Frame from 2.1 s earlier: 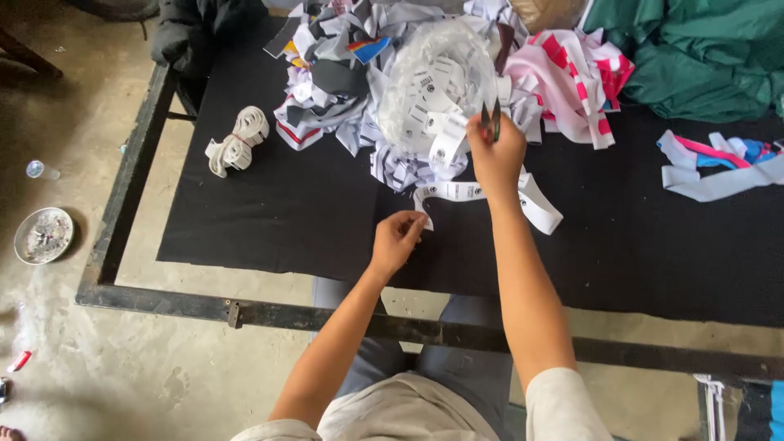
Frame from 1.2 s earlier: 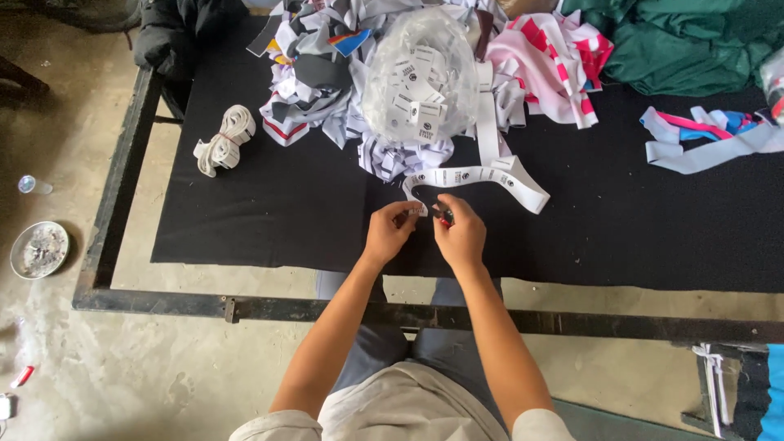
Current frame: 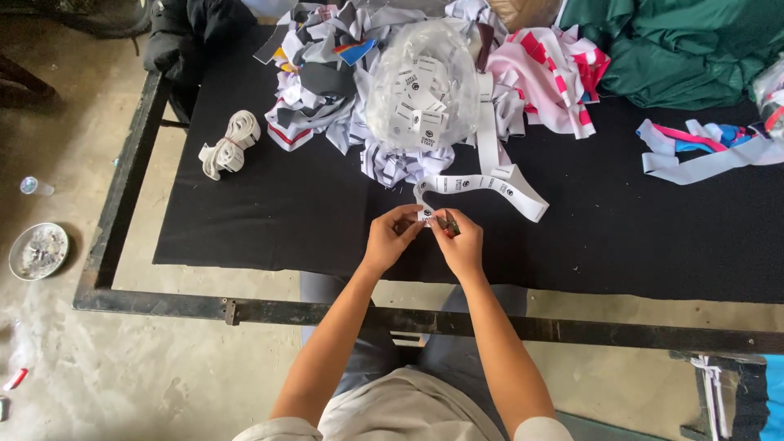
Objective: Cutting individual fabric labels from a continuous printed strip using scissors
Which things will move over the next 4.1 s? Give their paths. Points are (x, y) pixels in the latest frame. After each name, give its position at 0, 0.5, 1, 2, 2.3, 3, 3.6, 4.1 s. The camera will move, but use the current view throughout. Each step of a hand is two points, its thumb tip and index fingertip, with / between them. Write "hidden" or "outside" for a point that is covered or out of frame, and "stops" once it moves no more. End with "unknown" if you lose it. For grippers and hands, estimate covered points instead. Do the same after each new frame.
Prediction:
long white printed label strip: (480, 183) (477, 182) (476, 182) (477, 182) (478, 183) (479, 184) (481, 183) (501, 213)
left hand: (423, 226)/(422, 210) (422, 223)/(418, 205) (424, 224)/(423, 226) stops

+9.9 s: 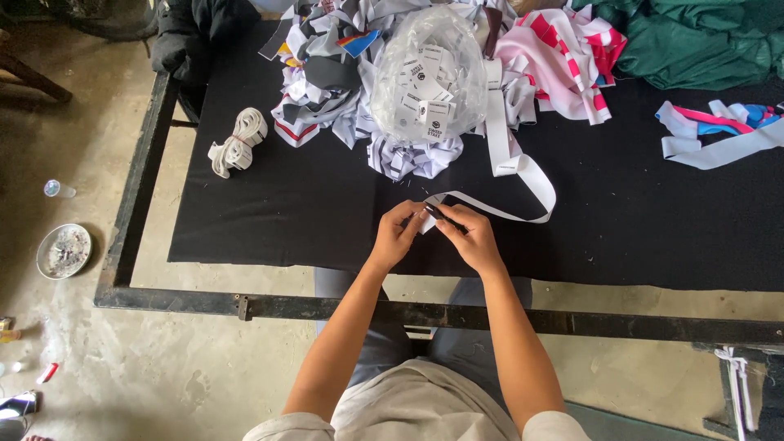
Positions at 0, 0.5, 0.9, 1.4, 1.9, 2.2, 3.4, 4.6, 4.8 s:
thread snips with red handle: (443, 217) (442, 217) (443, 217) (447, 216) (450, 217) (461, 209) (454, 219) (559, 212) (551, 202)
long white printed label strip: (521, 219) (521, 219) (523, 219) (522, 220) (521, 219) (522, 219) (510, 222) (426, 225) (429, 227)
left hand: (426, 212)/(432, 214) (428, 211)/(433, 213) (427, 211)/(432, 216) (429, 211)/(433, 214) (429, 211)/(434, 214) (424, 215)/(433, 214) (417, 203)/(425, 195) (343, 182)/(353, 183) (399, 203)/(364, 179)
right hand: (434, 220)/(432, 204) (433, 221)/(432, 207) (433, 222)/(433, 208) (438, 217)/(436, 203) (433, 222)/(436, 209) (447, 214)/(442, 207) (430, 224)/(435, 216) (545, 225)/(548, 212) (534, 216)/(537, 205)

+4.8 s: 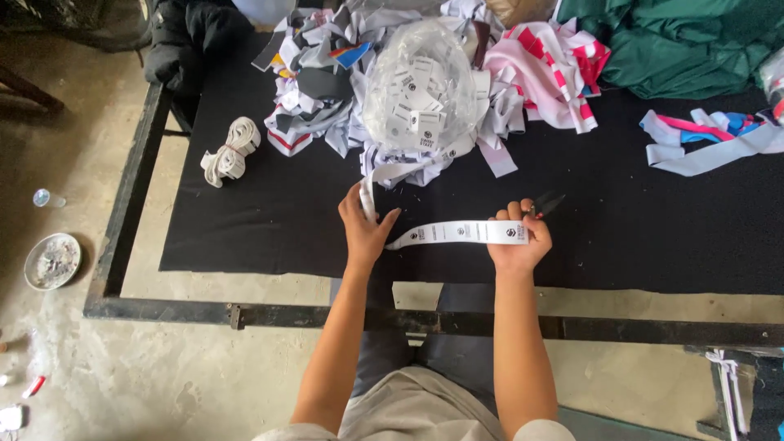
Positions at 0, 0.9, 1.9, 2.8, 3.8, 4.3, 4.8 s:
thread snips with red handle: (541, 209) (492, 204) (485, 206) (447, 216) stops
long white printed label strip: (423, 234) (399, 239) (400, 262) (403, 254) (430, 236) (432, 236) (419, 215)
left hand: (393, 210)/(358, 187) (372, 200)/(383, 219) (392, 208)/(389, 222) (396, 206)/(398, 217) (427, 239)/(418, 204) (439, 256)/(431, 209) (416, 216)/(418, 220)
right hand: (526, 223)/(528, 212) (482, 209)/(477, 204) (474, 214)/(468, 206) (434, 231)/(424, 215) (433, 235)/(426, 219) (436, 229)/(431, 212) (436, 230)/(430, 209)

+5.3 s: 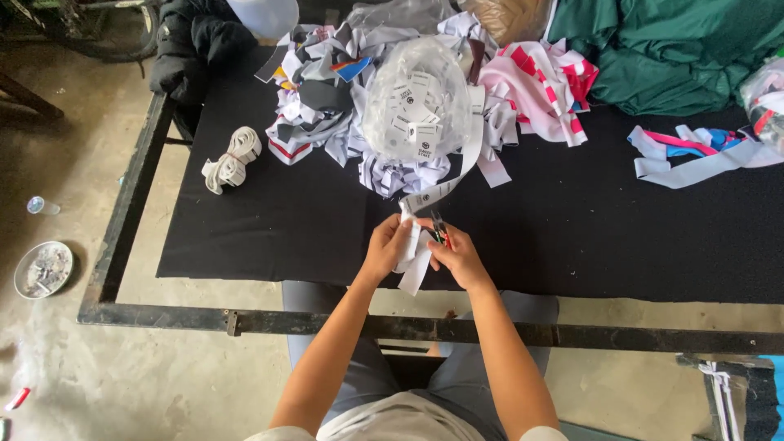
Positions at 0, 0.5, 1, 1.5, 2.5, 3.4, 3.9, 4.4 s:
thread snips with red handle: (440, 230) (441, 229) (496, 215) (529, 224) (459, 225) (445, 230) (491, 216) (516, 220)
long white printed label strip: (412, 227) (422, 221) (446, 219) (465, 219) (437, 221) (416, 219) (441, 214) (444, 211)
left hand: (409, 219)/(410, 235) (416, 235)/(417, 209) (413, 237)/(409, 206) (379, 216)/(399, 205) (437, 252)/(427, 210) (418, 233)/(413, 220) (410, 228)/(405, 209) (378, 214)/(372, 198)
right hand: (429, 243)/(422, 224) (423, 245)/(420, 241) (480, 221)/(476, 200) (516, 219)/(520, 200) (441, 234)/(450, 252) (431, 242)/(433, 250) (476, 223)/(472, 202) (499, 221)/(503, 202)

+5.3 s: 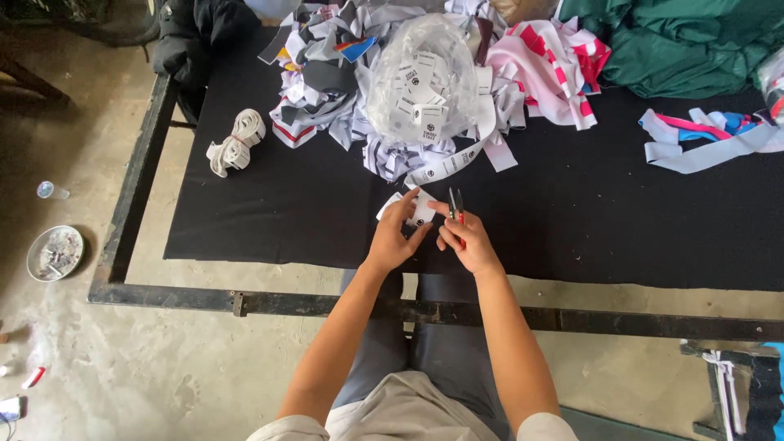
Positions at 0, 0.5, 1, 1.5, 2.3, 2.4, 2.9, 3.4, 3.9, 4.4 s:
thread snips with red handle: (456, 208) (487, 195) (524, 199) (477, 207) (492, 201) (496, 201) (465, 208) (449, 213) (465, 210) (467, 211)
long white printed label strip: (420, 202) (444, 197) (465, 195) (448, 184) (445, 193) (448, 192) (434, 196) (432, 196) (427, 192) (434, 195)
left hand: (430, 226)/(417, 188) (425, 222)/(420, 191) (412, 220)/(411, 190) (389, 197)/(376, 179) (421, 223)/(414, 195) (423, 224)/(417, 198) (424, 226)/(419, 196) (430, 226)/(429, 199) (422, 219)/(413, 206) (430, 227)/(429, 205)
right hand: (444, 221)/(431, 205) (471, 206)/(466, 181) (496, 199)/(517, 178) (462, 206)/(465, 193) (467, 207)/(473, 180) (470, 208)/(478, 181) (444, 220)/(441, 193) (429, 225)/(426, 210) (436, 219)/(437, 206) (435, 219)/(443, 213)

